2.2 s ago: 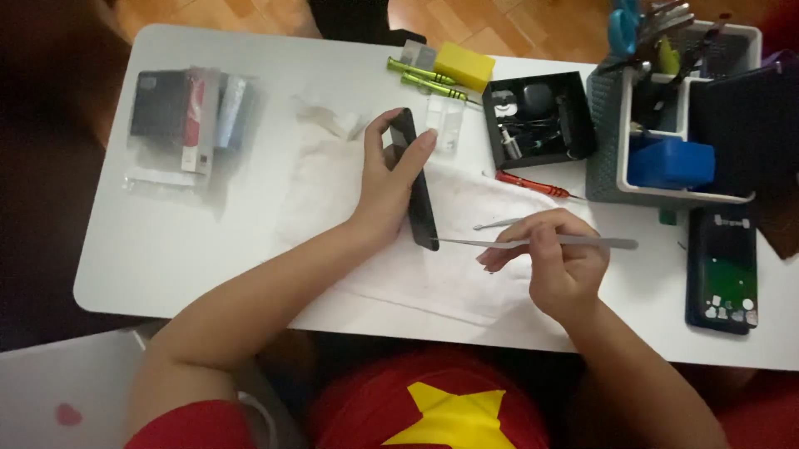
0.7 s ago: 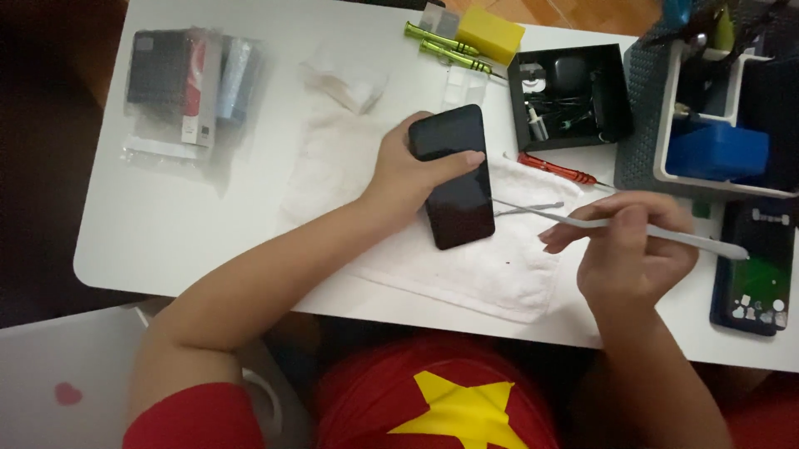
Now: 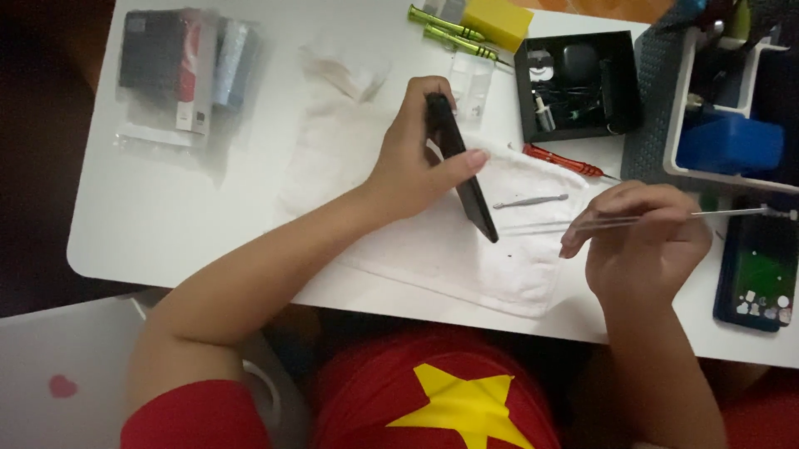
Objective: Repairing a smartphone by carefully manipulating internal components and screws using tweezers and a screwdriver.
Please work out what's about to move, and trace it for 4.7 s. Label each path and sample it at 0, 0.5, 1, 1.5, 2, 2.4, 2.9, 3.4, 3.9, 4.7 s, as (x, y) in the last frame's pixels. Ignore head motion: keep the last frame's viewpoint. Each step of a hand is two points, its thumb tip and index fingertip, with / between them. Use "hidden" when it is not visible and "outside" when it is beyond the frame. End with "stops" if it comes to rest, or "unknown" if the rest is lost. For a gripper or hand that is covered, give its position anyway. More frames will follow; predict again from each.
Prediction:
black smartphone: (463, 168) (459, 168) (461, 171) (460, 170) (461, 168) (462, 166) (458, 168) (457, 167) (455, 169) (457, 197)
long metal tweezers: (643, 221) (633, 212) (622, 228) (615, 227) (616, 227) (606, 224) (705, 231) outside (766, 165) (764, 174)
small metal pry tool: (531, 201) (531, 201) (531, 201) (531, 201) (531, 201) (531, 201) (531, 201) (531, 201) (531, 201) (512, 201)
left hand: (480, 154)/(451, 109) (473, 154)/(449, 109) (478, 163)/(451, 115) (477, 159)/(450, 112) (460, 140)/(452, 109) (435, 107)/(455, 108) (464, 146)/(454, 104) (463, 139)/(455, 102) (463, 138)/(456, 102) (489, 209)/(470, 122)
right hand: (659, 212)/(604, 208) (596, 212)/(592, 198) (578, 229)/(572, 210) (567, 228)/(568, 209) (563, 223)/(562, 210) (555, 220)/(551, 212) (780, 216)/(710, 202) outside/(782, 169) (670, 162)/outside (530, 199)/(524, 196)

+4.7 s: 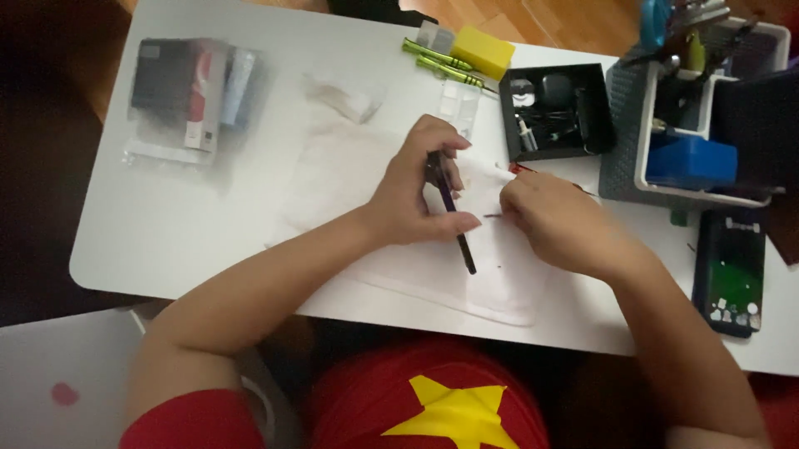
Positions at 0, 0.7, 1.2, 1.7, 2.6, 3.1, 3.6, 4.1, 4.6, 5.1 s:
black smartphone: (452, 211) (466, 230) (470, 241) (466, 223) (464, 212) (464, 208) (462, 206) (474, 224) (474, 236) (487, 271)
small metal pry tool: (502, 216) (528, 236) (563, 265) (523, 258) (540, 229) (536, 237) (539, 261) (602, 237) (576, 275) (587, 327)
left hand: (481, 221)/(463, 143) (501, 286)/(503, 214) (502, 287)/(506, 225) (502, 288)/(500, 204) (476, 250)/(464, 166) (474, 231)/(454, 150) (477, 221)/(452, 146) (495, 269)/(486, 172) (504, 293)/(491, 204) (506, 301)/(507, 248)
right hand: (518, 215)/(512, 212) (576, 291)/(549, 266) (531, 264)/(505, 269) (515, 265)/(499, 256) (499, 222)/(490, 228) (499, 226)/(486, 235) (504, 250)/(491, 259) (564, 222)/(540, 225) (533, 264)/(520, 251) (529, 296)/(518, 281)

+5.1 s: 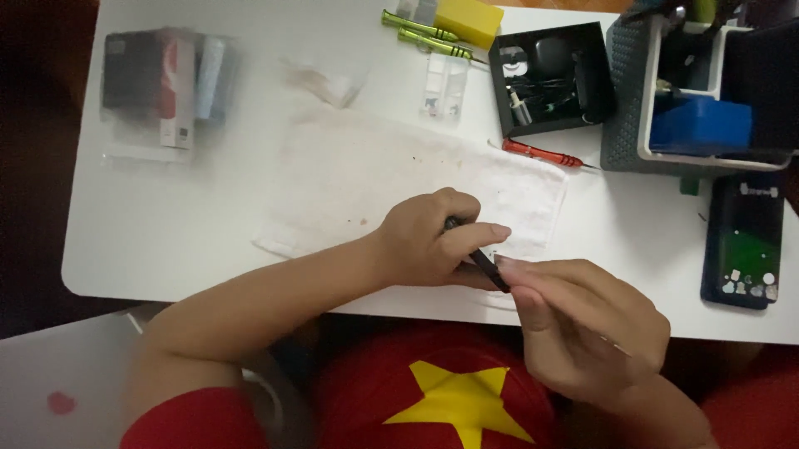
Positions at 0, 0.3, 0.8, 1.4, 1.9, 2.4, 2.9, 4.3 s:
black smartphone: (479, 256) (484, 253) (501, 267) (488, 263) (493, 252) (508, 253) (519, 245) (444, 180)
small metal pry tool: (577, 317) (580, 310) (554, 233) (536, 222) (560, 245) (559, 185) (557, 182) (556, 121)
left hand: (501, 285)/(498, 230) (500, 285)/(495, 201) (512, 295)/(525, 193) (514, 290)/(463, 190) (524, 288)/(490, 181) (533, 286)/(489, 174) (542, 277)/(500, 163) (486, 141)/(482, 152)
right hand: (517, 284)/(506, 268) (518, 272)/(515, 261) (507, 226)/(499, 243) (490, 214)/(484, 229) (518, 214)/(521, 250) (496, 187)/(535, 244) (511, 192)/(541, 221) (537, 105)/(506, 122)

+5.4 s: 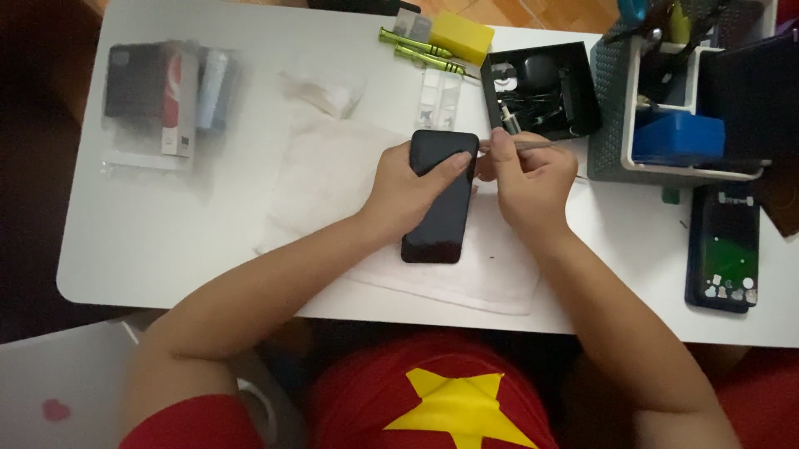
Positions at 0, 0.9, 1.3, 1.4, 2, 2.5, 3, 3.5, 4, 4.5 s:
small metal pry tool: (523, 146) (542, 148) (530, 146) (530, 146) (530, 144) (522, 149) (510, 177) (511, 220) (528, 152) (534, 155)
left hand: (468, 153)/(461, 169) (459, 146)/(454, 157) (461, 140)/(455, 156) (462, 142)/(457, 152) (462, 148)/(455, 160) (459, 145)/(454, 164) (446, 142)/(442, 159) (452, 144)/(446, 161) (463, 149)/(456, 158) (461, 154)/(457, 160)
right hand: (492, 124)/(481, 163) (545, 126)/(501, 142) (533, 127)/(487, 133) (532, 126)/(486, 136) (526, 124)/(490, 135) (512, 128)/(483, 141) (491, 154)/(468, 173) (490, 202)/(476, 221) (520, 135)/(490, 137) (526, 138)/(491, 141)

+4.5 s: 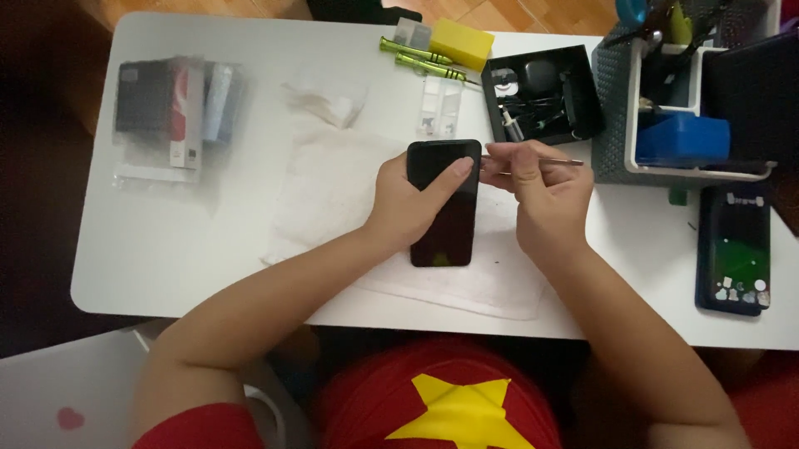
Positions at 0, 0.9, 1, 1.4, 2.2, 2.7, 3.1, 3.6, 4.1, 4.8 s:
black smartphone: (443, 203) (437, 200) (439, 200) (439, 204) (441, 204) (446, 201) (448, 206) (448, 214) (452, 222) (444, 206)
small metal pry tool: (533, 160) (508, 146) (511, 148) (509, 148) (517, 129) (540, 123) (524, 146) (496, 184) stops
left hand: (460, 160)/(457, 166) (452, 143)/(445, 159) (458, 146)/(451, 162) (451, 148)/(446, 167) (459, 141)/(453, 174) (427, 122)/(480, 130) (449, 180)/(446, 189) (442, 199)/(433, 177) (435, 228)/(442, 187) (417, 195)/(426, 176)
right hand: (525, 143)/(490, 147) (487, 124)/(467, 138) (486, 129)/(468, 142) (485, 131)/(470, 145) (494, 119)/(477, 135) (537, 101)/(501, 130) (491, 161)/(479, 154) (495, 232)/(472, 207) (497, 252)/(464, 214) (497, 222)/(475, 174)

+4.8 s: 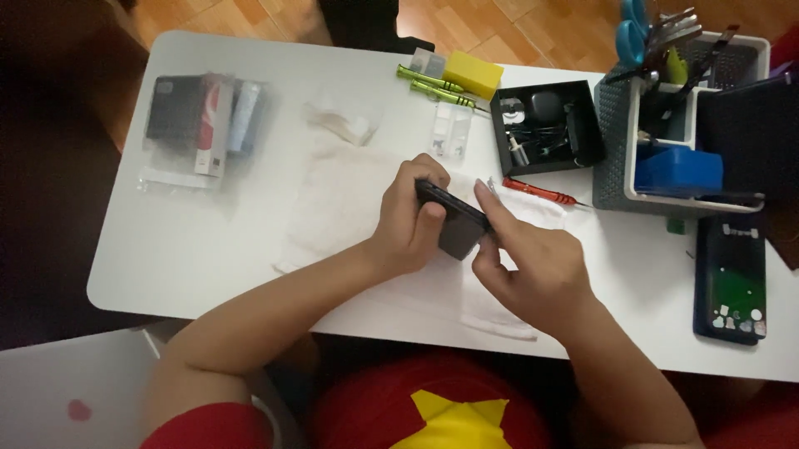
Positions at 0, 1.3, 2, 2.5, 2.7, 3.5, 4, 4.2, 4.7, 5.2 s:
black smartphone: (453, 220) (435, 227) (444, 228) (454, 230) (454, 222) (442, 206) (436, 202) (435, 198) (430, 189) (424, 185)
left hand: (430, 208)/(438, 191) (480, 234)/(434, 221) (485, 246)/(452, 218) (483, 239)/(463, 197) (484, 232)/(455, 196) (473, 217)/(444, 177) (466, 196)/(433, 164) (464, 183)/(433, 156) (453, 157)/(421, 138) (443, 145)/(416, 135)
right hand: (502, 238)/(484, 191) (474, 237)/(471, 203) (474, 244)/(468, 211) (475, 246)/(473, 208) (480, 244)/(479, 202) (463, 232)/(458, 197) (463, 241)/(451, 195) (463, 245)/(460, 190) (460, 248)/(455, 190) (458, 247)/(447, 192)

